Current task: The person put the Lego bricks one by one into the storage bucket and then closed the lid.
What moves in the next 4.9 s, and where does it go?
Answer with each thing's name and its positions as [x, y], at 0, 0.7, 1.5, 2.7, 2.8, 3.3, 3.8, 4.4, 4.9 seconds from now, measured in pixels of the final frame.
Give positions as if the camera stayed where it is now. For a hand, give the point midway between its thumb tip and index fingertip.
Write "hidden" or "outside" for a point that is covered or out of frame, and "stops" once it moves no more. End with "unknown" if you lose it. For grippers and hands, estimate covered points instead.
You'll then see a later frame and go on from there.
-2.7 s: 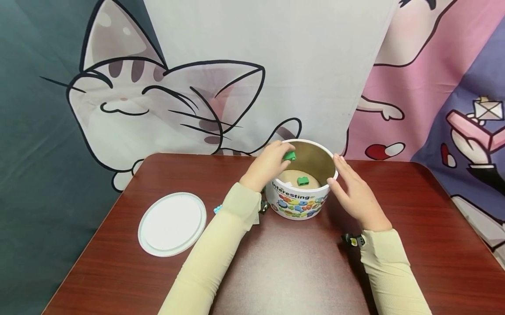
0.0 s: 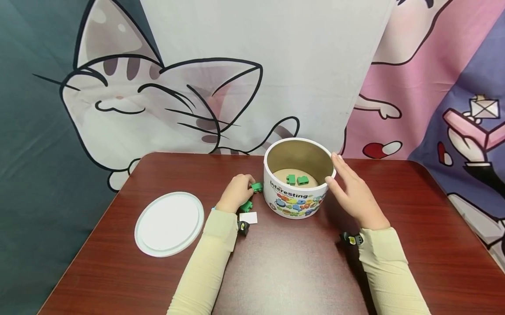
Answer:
green brick: [256, 187] [255, 175] [251, 160] [283, 153] [287, 154] [284, 178] stops
left hand: [252, 187] [251, 176] [248, 162] [278, 155] [282, 155] [285, 151] [266, 153] [237, 184] [227, 203]

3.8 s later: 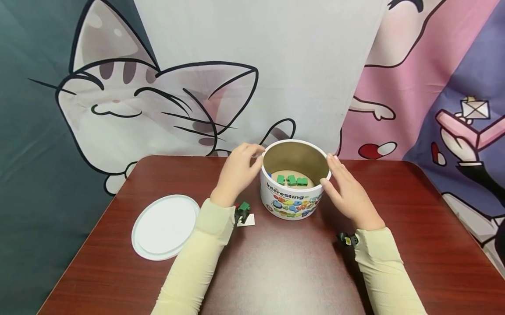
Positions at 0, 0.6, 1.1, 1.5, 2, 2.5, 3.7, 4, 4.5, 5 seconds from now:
long blue brick: [216, 210] [216, 210] [220, 209] [220, 209] [223, 205] [229, 191] [249, 175] [260, 163] [284, 159] [275, 179]
left hand: [262, 155] [234, 186] [224, 205] [224, 206] [226, 202] [232, 191] [254, 175] [264, 164] [288, 160] [287, 161]

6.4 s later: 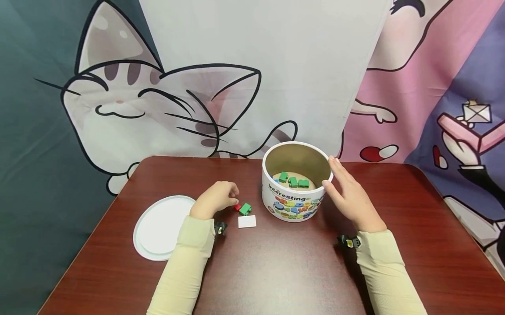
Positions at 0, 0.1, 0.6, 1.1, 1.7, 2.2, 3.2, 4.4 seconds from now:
small red brick: [238, 207] [238, 207] [237, 206] [237, 204] [243, 189] [249, 178] [282, 161] [297, 182]
left hand: [236, 200] [235, 203] [234, 209] [235, 206] [241, 190] [247, 179] [280, 162] [269, 154]

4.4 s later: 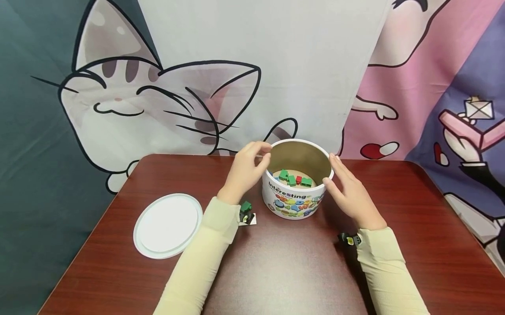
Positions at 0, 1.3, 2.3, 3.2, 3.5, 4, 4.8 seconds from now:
green brick: [246, 207] [245, 209] [246, 204] [248, 175] [251, 172] [257, 160] [289, 161]
left hand: [269, 152] [246, 206] [245, 204] [249, 175] [251, 170] [257, 158] [291, 159]

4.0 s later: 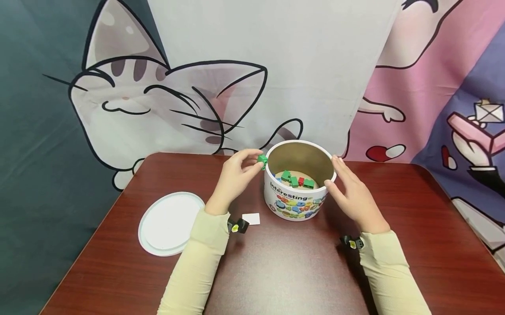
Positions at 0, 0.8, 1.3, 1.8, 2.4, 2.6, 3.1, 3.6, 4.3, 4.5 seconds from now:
green brick: [262, 160] [294, 162] hidden hidden hidden hidden hidden hidden hidden hidden
left hand: [261, 158] [296, 160] [302, 161] [280, 164] [258, 191] [256, 204] [254, 218] [253, 224] [253, 221] [253, 218]

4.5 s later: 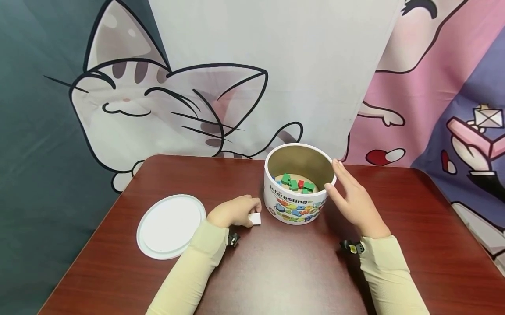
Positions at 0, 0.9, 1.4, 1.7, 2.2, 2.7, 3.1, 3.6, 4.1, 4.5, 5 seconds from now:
flat white brick: [254, 219] [265, 205] [268, 184] [276, 168] [287, 163] [284, 170] [283, 176] [281, 184] stops
left hand: [253, 221] [266, 206] [270, 184] [279, 170] [289, 163] [289, 163] [276, 164] [253, 182] [209, 203] [176, 201] [157, 207]

